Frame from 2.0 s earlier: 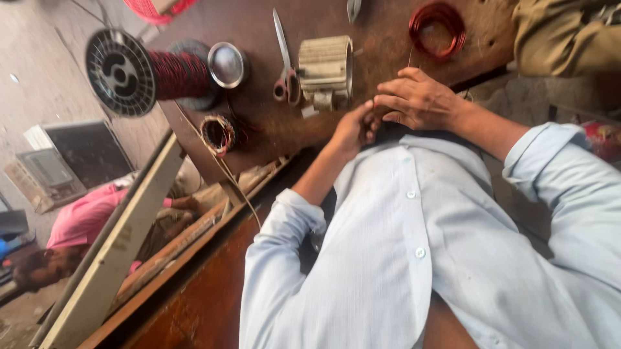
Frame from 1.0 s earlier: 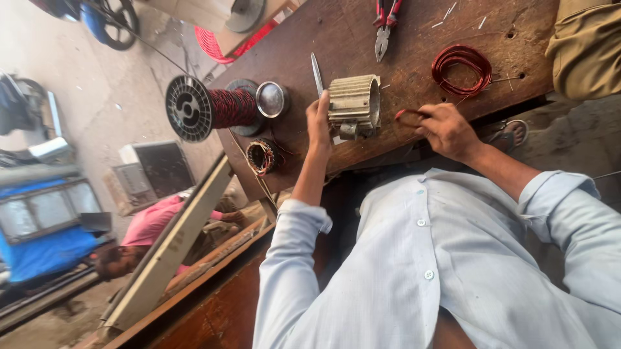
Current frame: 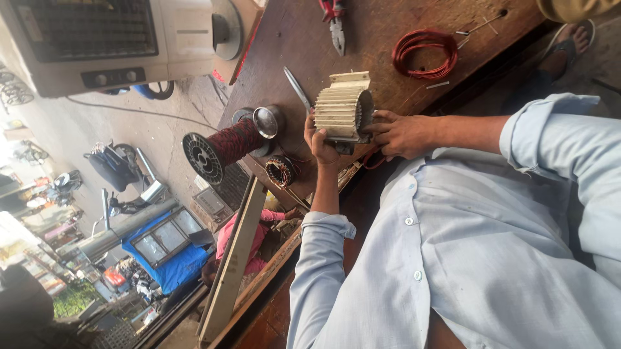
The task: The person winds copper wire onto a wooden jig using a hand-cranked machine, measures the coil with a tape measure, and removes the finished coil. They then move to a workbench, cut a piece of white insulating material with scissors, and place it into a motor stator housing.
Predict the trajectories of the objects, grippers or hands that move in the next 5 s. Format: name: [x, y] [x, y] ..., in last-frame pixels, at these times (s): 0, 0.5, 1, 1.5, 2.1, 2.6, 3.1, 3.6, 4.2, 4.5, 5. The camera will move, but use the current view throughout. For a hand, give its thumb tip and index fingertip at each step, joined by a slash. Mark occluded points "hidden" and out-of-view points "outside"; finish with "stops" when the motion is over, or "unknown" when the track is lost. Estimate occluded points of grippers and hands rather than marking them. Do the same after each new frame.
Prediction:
small copper wire coil: [374, 159] [371, 156] [373, 157] [372, 155] [371, 147] [371, 106] hidden hidden hidden hidden hidden
left hand: [321, 132]/[323, 111] [322, 132]/[324, 112] [323, 132]/[323, 115] [322, 133]/[322, 115] [322, 132]/[323, 114] [322, 125]/[323, 109] [321, 114]/[327, 104] [332, 127]/[332, 121] [336, 115]/[344, 106] [320, 109]/[331, 108] [327, 120]/[329, 113]
right hand: [392, 162]/[393, 157] [388, 160]/[390, 156] [390, 159]/[394, 156] [388, 157]/[391, 151] [390, 151]/[386, 147] [386, 115]/[383, 107] [369, 110]/[366, 104] [371, 113]/[372, 109] [377, 108]/[373, 105] [368, 115]/[365, 107] [365, 123]/[365, 114]

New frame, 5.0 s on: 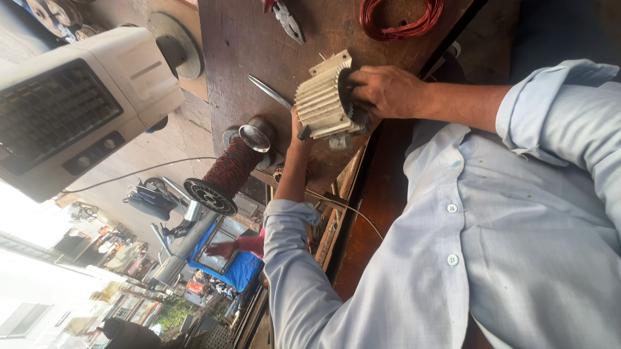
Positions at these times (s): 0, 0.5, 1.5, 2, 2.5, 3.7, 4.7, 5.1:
scissors with reddish handles: [273, 94] [273, 94] [273, 94] [273, 94] [273, 94] [286, 112] [348, 175] [434, 162]
left hand: [316, 110]/[316, 102] [327, 121]/[322, 108] [325, 120]/[321, 113] [329, 124]/[322, 111] [352, 144]/[341, 127] [316, 130]/[295, 130] [362, 175]/[353, 174] [438, 189]/[431, 178]
right hand: [357, 107]/[353, 98] [356, 108]/[344, 98] [354, 106]/[351, 96] [351, 108]/[347, 100] [358, 105]/[351, 96] [389, 88]/[377, 85] [383, 189]/[343, 183] [467, 189]/[425, 177]

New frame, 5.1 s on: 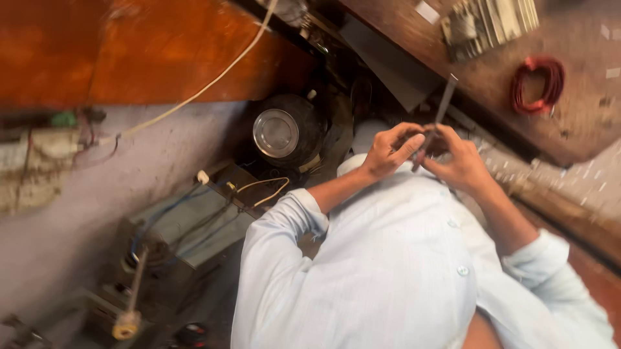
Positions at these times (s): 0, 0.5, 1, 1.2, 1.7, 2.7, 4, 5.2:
scissors with reddish handles: [435, 124] [452, 182] [441, 208] [429, 204] [442, 197] [435, 166] outside [560, 3]
white insulating strip: hidden hidden hidden hidden hidden [466, 90] outside [521, 130]
left hand: [418, 131]/[420, 124] [368, 80]/[359, 85] [375, 20]/[361, 26] [380, 44]/[363, 38] [453, 128]/[466, 115] [439, 125]/[441, 125] outside [542, 81]/[539, 85]
right hand: [422, 153]/[431, 120] [438, 189]/[448, 169] [425, 228]/[444, 210] [418, 219]/[438, 201] [428, 210]/[447, 194] [455, 179]/[450, 169] [569, 10]/[573, 7] [557, 94]/[556, 85]

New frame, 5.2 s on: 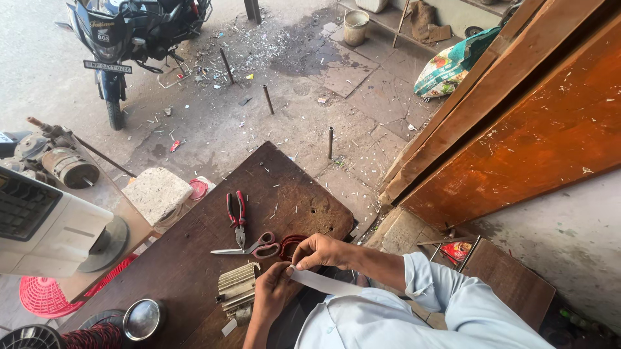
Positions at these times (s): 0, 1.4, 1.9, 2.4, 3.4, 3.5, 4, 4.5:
white insulating strip: [323, 282] [336, 266] hidden hidden [311, 288] [306, 286] [247, 304] [190, 322]
left hand: [292, 270]/[294, 268] [317, 257]/[320, 254] unknown
right hand: [299, 270]/[294, 266] [342, 265]/[346, 260] [424, 308]/[428, 306] [418, 306]/[417, 302] [319, 284]/[317, 279] [314, 285]/[312, 279] [300, 285]/[298, 274] [317, 204]/[316, 203]

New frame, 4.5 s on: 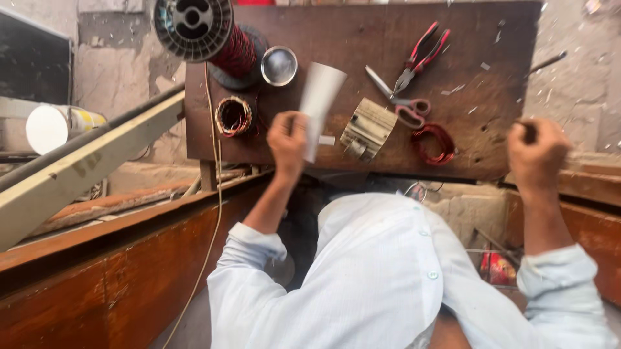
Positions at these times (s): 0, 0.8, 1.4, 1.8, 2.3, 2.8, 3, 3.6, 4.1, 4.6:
scissors with reddish handles: [399, 101] [391, 105] [413, 114] [336, 154] [339, 155] [356, 158] [364, 158] [372, 170] [395, 176] [435, 187]
white insulating strip: [318, 107] [320, 142] [314, 129] [299, 106] [307, 109] [324, 106] [335, 108] [346, 125] [369, 124] [423, 145]
left hand: [309, 124]/[307, 123] [325, 161]/[331, 164] [322, 147]/[327, 147] [310, 128]/[315, 124] [319, 126]/[324, 124] [333, 121]/[337, 119] [343, 127]/[348, 122] [348, 130]/[354, 127] [375, 133]/[381, 129] [427, 148]/[432, 146]
right hand: [516, 129]/[514, 127] [414, 109]/[416, 112] [411, 128]/[406, 119] [344, 194]/[340, 167] [345, 194]/[341, 159] [359, 202]/[356, 162] [365, 206]/[360, 162] [369, 216]/[367, 171] [382, 218]/[385, 174] [406, 221]/[416, 176]

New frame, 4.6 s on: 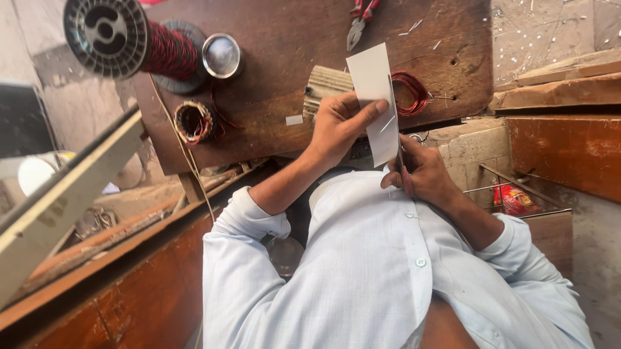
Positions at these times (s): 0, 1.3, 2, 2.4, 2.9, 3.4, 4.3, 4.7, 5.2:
scissors with reddish handles: [399, 143] [426, 122] [516, 101] [582, 127] [451, 144] [444, 127] [437, 122] stops
white insulating strip: [375, 102] [412, 133] [422, 122] [430, 119] [413, 109] [411, 98] [405, 93] stops
left hand: [379, 105]/[385, 100] [417, 128]/[425, 120] [422, 185]/[431, 160] [440, 117]/[447, 95] [433, 103]/[430, 91] [438, 94]/[429, 85] [429, 94]/[420, 85] stops
right hand: [382, 185]/[384, 135] [402, 175]/[412, 123] [457, 120]/[492, 94] [552, 130]/[563, 108] [450, 163]/[437, 151] [438, 142]/[427, 125] [429, 144]/[422, 128] [430, 143]/[423, 128] [428, 140]/[422, 120]

